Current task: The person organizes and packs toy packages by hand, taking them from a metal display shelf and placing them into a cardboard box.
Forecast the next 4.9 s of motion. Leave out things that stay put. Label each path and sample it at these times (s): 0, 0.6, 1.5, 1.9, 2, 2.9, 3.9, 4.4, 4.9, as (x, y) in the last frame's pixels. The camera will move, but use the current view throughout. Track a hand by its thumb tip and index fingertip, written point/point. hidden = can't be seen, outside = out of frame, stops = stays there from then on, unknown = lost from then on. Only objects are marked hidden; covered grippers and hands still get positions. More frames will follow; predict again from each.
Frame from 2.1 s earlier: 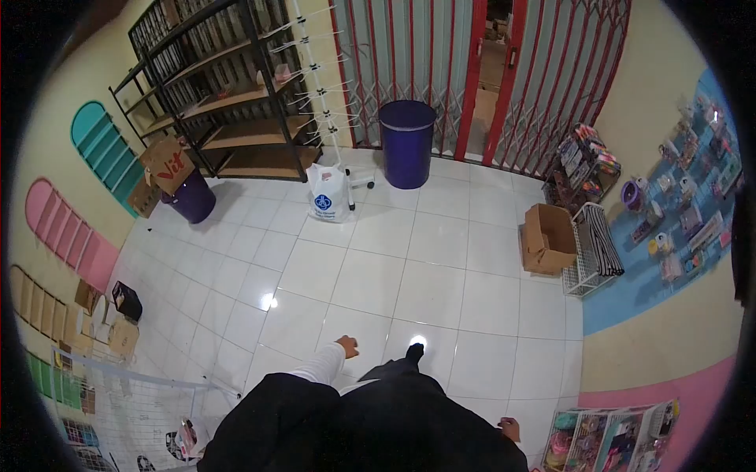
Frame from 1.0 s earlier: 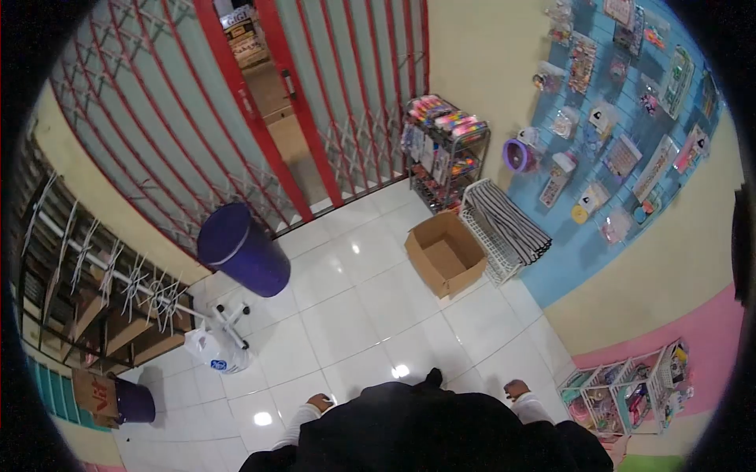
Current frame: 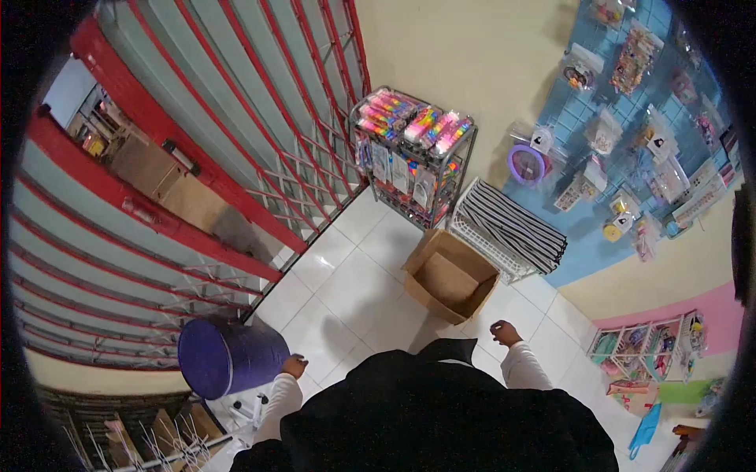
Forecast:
rainbow clay pack: (439, 127) (439, 127) (437, 130) (430, 125) (431, 127) (440, 268) (434, 262) stops
rainbow clay pack: (423, 123) (423, 123) (423, 123) (425, 124) (425, 125) (420, 226) (419, 257) (443, 281) (439, 278)
left hand: (308, 362)/(302, 358) (308, 267)/(305, 263) (381, 138)/(387, 132) (422, 121)/(425, 106) (423, 124)/(427, 108) (413, 225)/(420, 208) (418, 255)/(422, 243) (426, 259)/(437, 252) (427, 260)/(440, 255)
right hand: (489, 329)/(491, 328) (451, 168)/(465, 167) (409, 135)/(427, 129) (413, 137)/(427, 135) (411, 141)/(427, 138) (442, 276)/(442, 277) (436, 258)/(434, 261) (446, 278)/(449, 283) (435, 275)/(439, 274)

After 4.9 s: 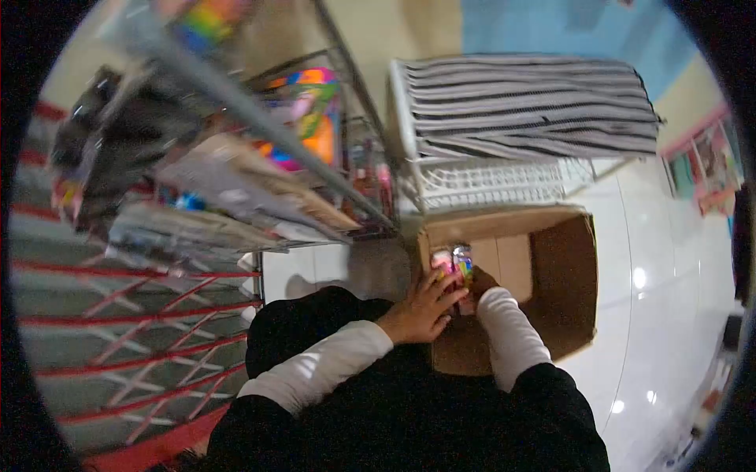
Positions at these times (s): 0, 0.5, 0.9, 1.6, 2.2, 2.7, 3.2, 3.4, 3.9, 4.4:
rainbow clay pack: (463, 274) (459, 283) (458, 300) (461, 278) stops
rainbow clay pack: hidden hidden hidden hidden hidden (275, 262) (347, 316) (377, 336) (492, 271) (489, 271)
left hand: (447, 317)/(465, 289) (440, 320)/(456, 292) (448, 316)/(461, 288) (302, 249)/(298, 245) (295, 231)/(291, 229) (264, 277)/(264, 277) (304, 313)/(307, 312) (340, 344)/(341, 319) (265, 299)/(270, 289) (290, 266)/(286, 257)
right hand: (461, 284)/(463, 274) (463, 299)/(465, 287) (461, 336)/(466, 316) (430, 345)/(443, 331) (429, 345)/(438, 325) (426, 345)/(439, 328) (388, 365)/(416, 329) (401, 362)/(404, 322) (484, 273)/(507, 270) (482, 276)/(493, 276)

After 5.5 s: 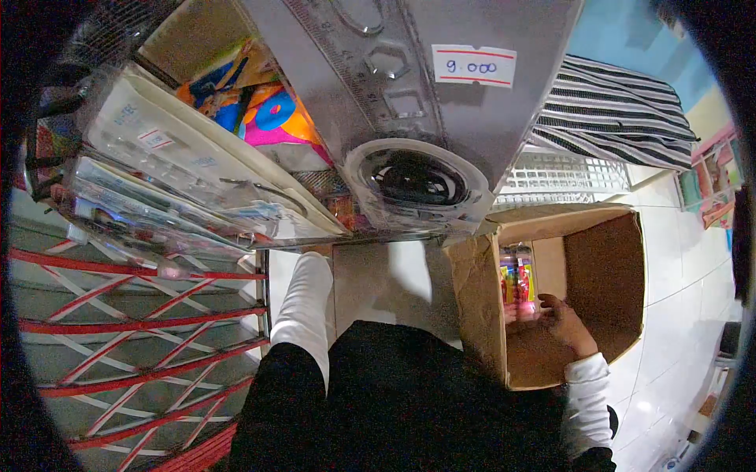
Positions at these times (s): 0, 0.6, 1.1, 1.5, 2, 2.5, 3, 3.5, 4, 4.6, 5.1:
rainbow clay pack: hidden hidden (352, 261) (456, 325) (575, 290) (532, 275) (535, 276) (538, 277) stops
rainbow clay pack: hidden hidden (340, 276) (433, 338) (501, 334) (472, 336) (491, 336) (576, 310) (567, 272) (559, 271) (567, 276)
left hand: (337, 226)/(324, 223) (334, 219)/(325, 221) (337, 275)/(345, 280) (432, 403)/(401, 343) (481, 373)/(467, 327) (457, 388)/(437, 342) (473, 389)/(453, 340) (551, 376)/(547, 319) (523, 354)/(536, 321) (525, 349)/(537, 319) (405, 285)/(399, 265)
right hand: (538, 321)/(541, 295) (537, 317)/(542, 294) (506, 330)/(504, 306) (450, 355)/(439, 324) (590, 305)/(579, 288) (533, 273)/(536, 279) (533, 272)/(538, 270) (545, 331)/(578, 293) (563, 270)/(579, 266) (543, 273)/(555, 266) (490, 327)/(514, 289)

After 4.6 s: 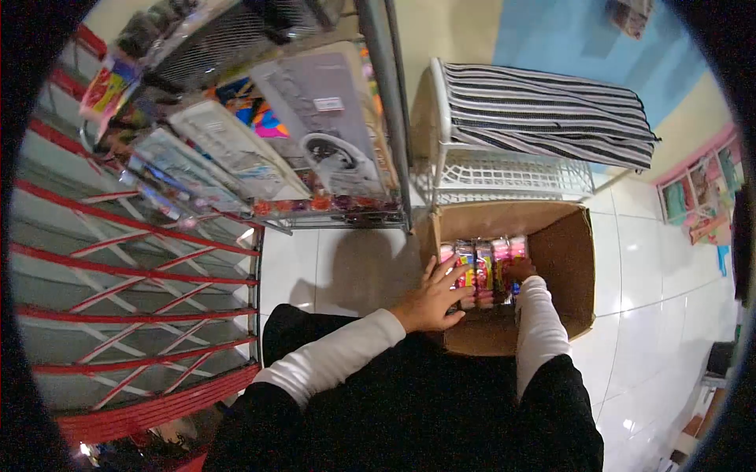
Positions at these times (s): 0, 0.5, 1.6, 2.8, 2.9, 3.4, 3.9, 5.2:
rainbow clay pack: hidden hidden hidden (442, 287) (497, 266) (535, 261) (533, 262) (532, 269)
rainbow clay pack: hidden hidden hidden (386, 277) (398, 279) (436, 273) (437, 273) (462, 273)
left hand: (460, 314)/(473, 288) (368, 257)/(365, 240) (351, 213)/(341, 208) (377, 308)/(376, 286) (393, 312)/(386, 281) (439, 306)/(427, 276) (439, 308)/(428, 277) (372, 268)/(367, 263)
right hand: (502, 265)/(517, 261) (429, 291)/(454, 262) (435, 295)/(447, 268) (444, 323)/(456, 282) (498, 297)/(506, 266) (537, 267)/(542, 251) (526, 273)/(534, 271) (448, 279)/(458, 272)

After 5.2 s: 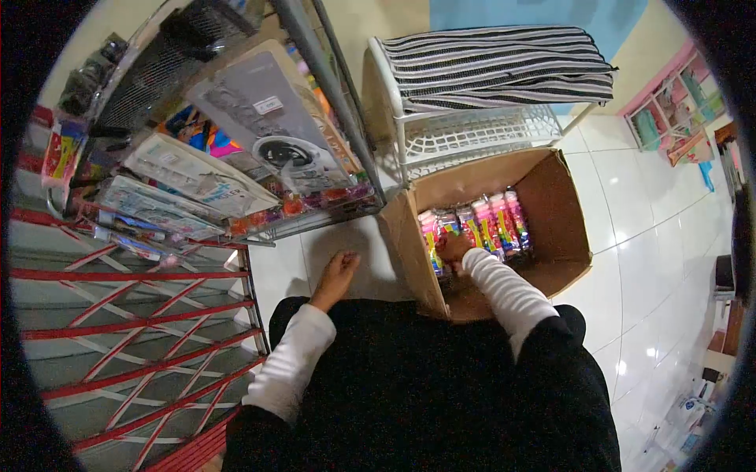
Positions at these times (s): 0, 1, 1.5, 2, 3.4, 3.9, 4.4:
rainbow clay pack: hidden hidden hidden (357, 225) (453, 236) (449, 242) (442, 253)
rainbow clay pack: hidden hidden hidden (338, 230) (372, 276) (470, 226) (476, 236)
left hand: (358, 258)/(353, 255) (359, 212)/(350, 205) (349, 215)/(343, 206) (346, 244)/(337, 227) (375, 318)/(357, 291) (464, 271)/(450, 234) (450, 271)/(451, 235)
right hand: (437, 251)/(445, 241) (468, 266)/(476, 255) (465, 267)/(473, 253) (404, 267)/(411, 247) (452, 239)/(459, 241) (464, 255)/(459, 242) (479, 246)/(493, 235)

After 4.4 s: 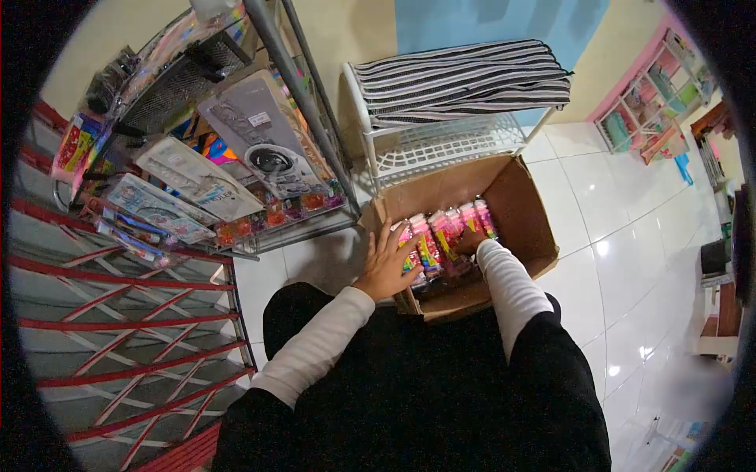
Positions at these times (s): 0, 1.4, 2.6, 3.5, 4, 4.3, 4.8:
rainbow clay pack: (446, 242) (432, 246) stops
rainbow clay pack: hidden hidden (529, 225) (467, 230) (469, 230) (471, 229) (464, 233)
rainbow clay pack: (78, 144) (78, 144) (78, 144) (94, 110) stops
left hand: (418, 269)/(418, 235) (164, 203)/(155, 169) (500, 273)/(496, 182) (96, 113)/(91, 88) (103, 104)/(89, 83) stops
right hand: (450, 250)/(463, 240) (414, 283)/(422, 257) (426, 286)/(519, 219) (450, 239)/(469, 234) (470, 239)/(481, 230) (474, 237)/(485, 229) (452, 241)/(458, 234)

